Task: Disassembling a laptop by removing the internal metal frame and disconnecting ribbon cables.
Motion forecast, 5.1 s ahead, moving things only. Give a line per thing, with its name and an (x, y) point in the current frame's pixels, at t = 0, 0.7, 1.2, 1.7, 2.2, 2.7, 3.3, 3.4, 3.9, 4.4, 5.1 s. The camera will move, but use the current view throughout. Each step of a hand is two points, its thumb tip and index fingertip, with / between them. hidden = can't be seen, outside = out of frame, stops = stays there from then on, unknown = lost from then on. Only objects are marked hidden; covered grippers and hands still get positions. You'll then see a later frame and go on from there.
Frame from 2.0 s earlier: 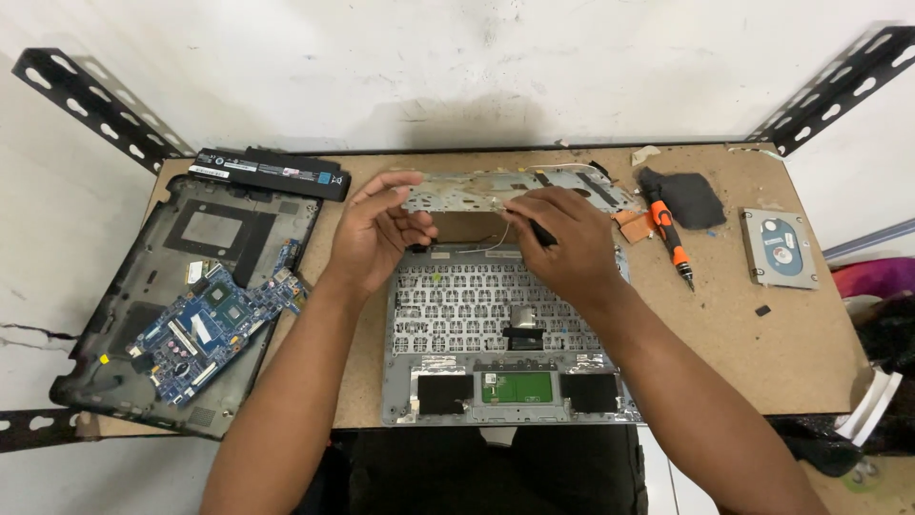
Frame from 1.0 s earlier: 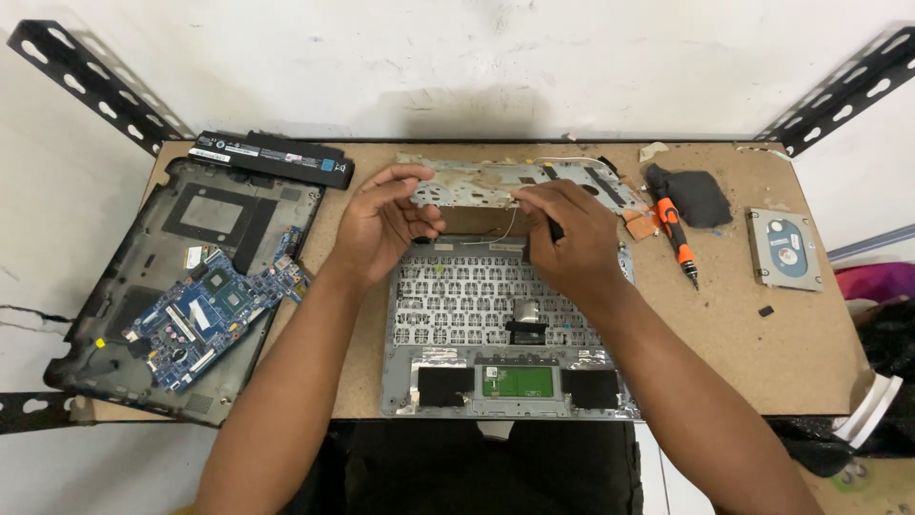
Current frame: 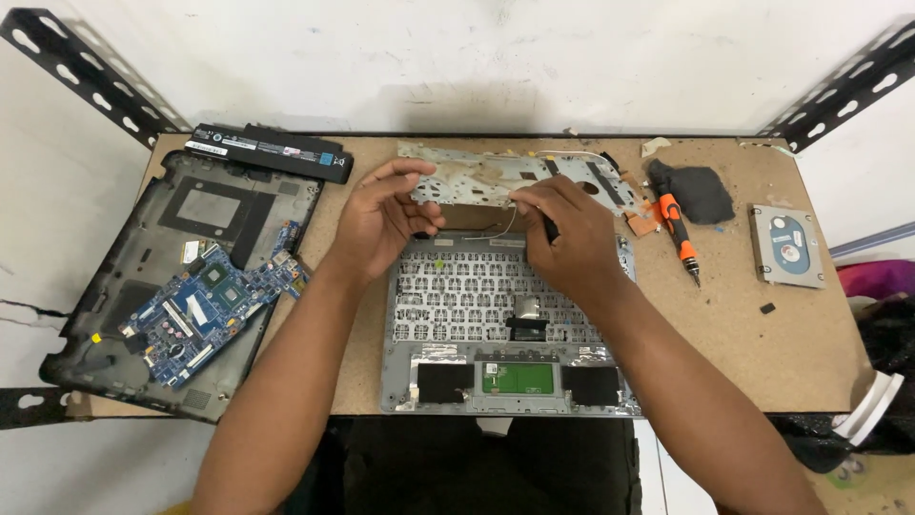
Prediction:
perforated metal keyboard backplate: (515, 177) (506, 178) (505, 183) (505, 181) (506, 179) (505, 180) (522, 175) (527, 176) (525, 184) (524, 173) (528, 159)
dark folded sandpaper piece: (550, 227) (539, 231) (526, 237) (533, 236) (532, 234) (527, 236) (559, 223) (563, 222) (567, 221) (571, 220) (611, 210)
left hand: (412, 179)/(432, 168) (399, 185)/(402, 158) (402, 191)/(410, 179) (413, 171)/(421, 186) (426, 171)/(418, 212) (429, 172)/(419, 212) (471, 203)/(428, 161) (462, 196)/(431, 167) (452, 184)/(442, 180) (440, 174)/(436, 176) (429, 163)/(419, 163)
right hand: (524, 199)/(510, 197) (506, 214)/(501, 201) (494, 229)/(492, 212) (500, 218)/(489, 205) (496, 218)/(495, 211) (495, 221)/(496, 214) (532, 191)/(523, 188) (535, 188)/(528, 187) (537, 188)/(531, 189) (543, 180)/(540, 168) (646, 140)/(686, 105)

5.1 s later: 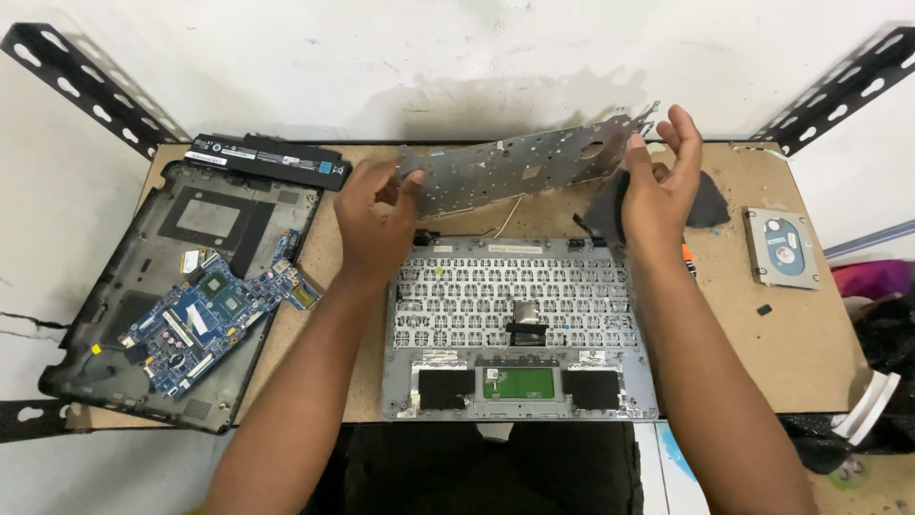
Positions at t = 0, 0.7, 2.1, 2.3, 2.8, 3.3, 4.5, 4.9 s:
perforated metal keyboard backplate: (523, 164) (498, 167) (483, 175) stops
dark folded sandpaper piece: (606, 213) (590, 216) (583, 229) stops
left hand: (426, 169)/(416, 169) (393, 162)/(354, 125) (429, 178)/(427, 170) (423, 173)/(426, 169) (438, 178)/(434, 175) (438, 178)/(431, 174) (427, 179)/(430, 167) (434, 178)/(429, 176)
right hand: (640, 144)/(678, 110) (620, 149)/(619, 141) (602, 159)/(601, 166) (601, 159)/(598, 165) stops

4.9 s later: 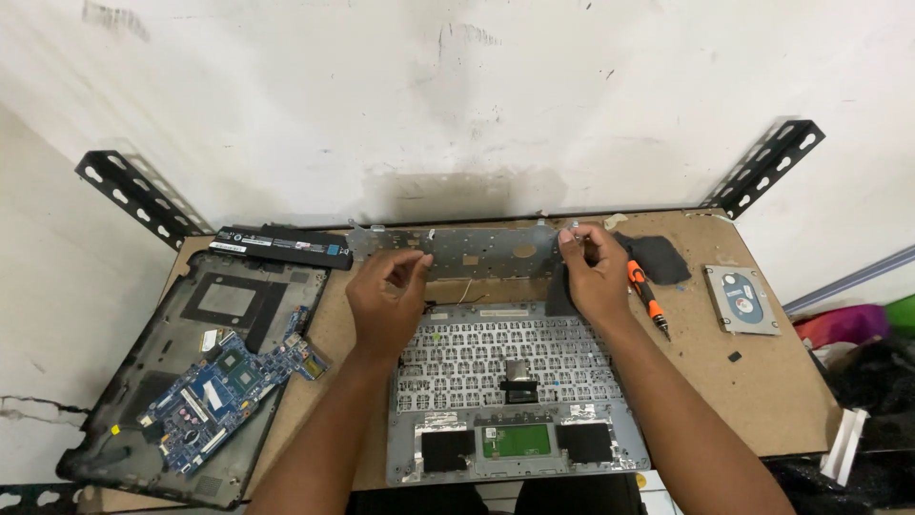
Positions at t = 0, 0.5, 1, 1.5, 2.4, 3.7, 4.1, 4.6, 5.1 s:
left hand: (428, 256)/(424, 255) (421, 257)/(420, 249) (420, 253)/(421, 254) (419, 258)/(419, 254) (421, 258)/(416, 248) (417, 256)/(423, 248) (434, 261)/(421, 233) (433, 259)/(437, 242) (432, 260)/(436, 243)

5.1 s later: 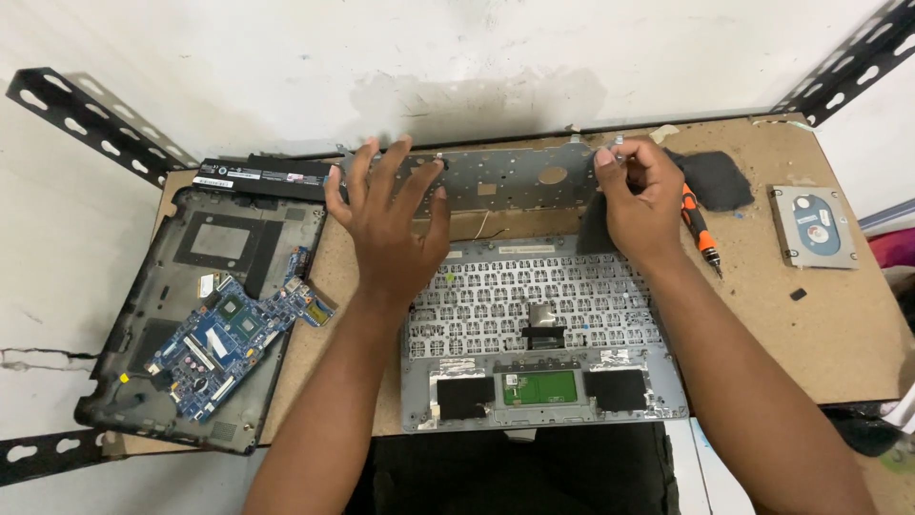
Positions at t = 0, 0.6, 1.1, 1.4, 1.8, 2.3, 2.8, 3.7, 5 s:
left hand: (439, 191)/(442, 170) (438, 192)/(442, 171) (434, 190)/(435, 168) (434, 192)/(439, 169) (436, 194)/(440, 169) (440, 178)/(437, 170) (446, 173)/(431, 168) (447, 181)/(443, 180) (443, 165)/(445, 153)
right hand: (608, 148)/(602, 162) (604, 149)/(604, 158) (605, 151)/(604, 162) (604, 151)/(604, 161) (604, 153)/(606, 158) (600, 153)/(606, 156) (598, 158)/(605, 160) (592, 161)/(605, 161) (595, 156)/(600, 141)

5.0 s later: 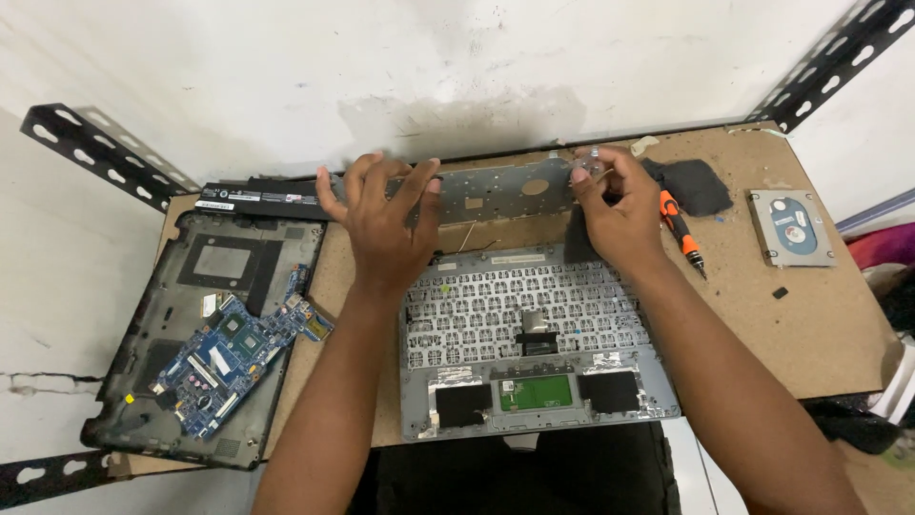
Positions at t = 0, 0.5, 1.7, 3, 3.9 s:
perforated metal keyboard backplate: (472, 193) (472, 190) (443, 190) (452, 196) (457, 183)
dark folded sandpaper piece: (578, 239) (580, 237) (478, 239) (482, 247) (486, 236)
left hand: (434, 181)/(436, 170) (425, 180)/(437, 165) (423, 183)/(418, 169) (426, 186)/(425, 172) (388, 186)/(327, 148)
right hand: (578, 167)/(583, 153) (576, 165)/(580, 169) (438, 183)/(432, 168) (442, 174)/(433, 176) (445, 171)/(429, 156)

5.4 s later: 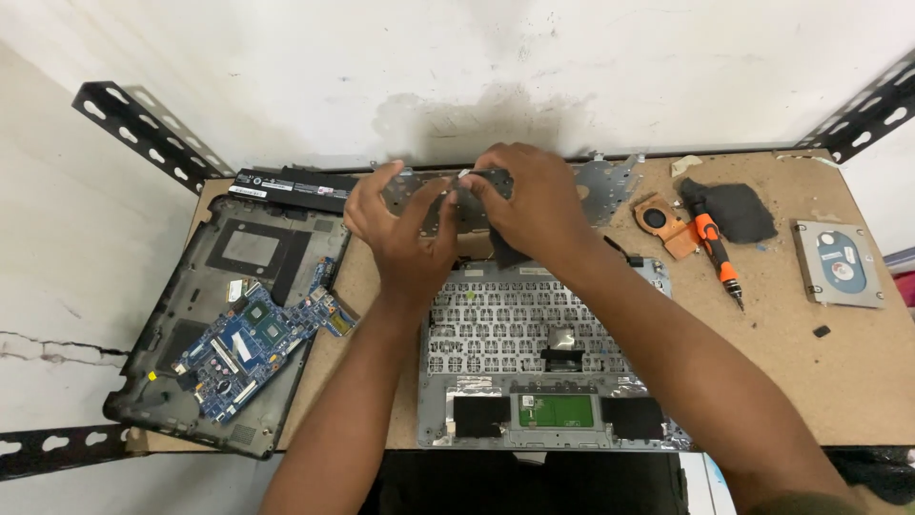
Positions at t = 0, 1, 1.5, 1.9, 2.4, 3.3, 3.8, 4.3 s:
dark folded sandpaper piece: (505, 250) (506, 259) (507, 261) (508, 264) stops
right hand: (466, 172)/(474, 172) (471, 187)/(474, 179) (477, 196)/(472, 180) (475, 201)/(471, 181) stops

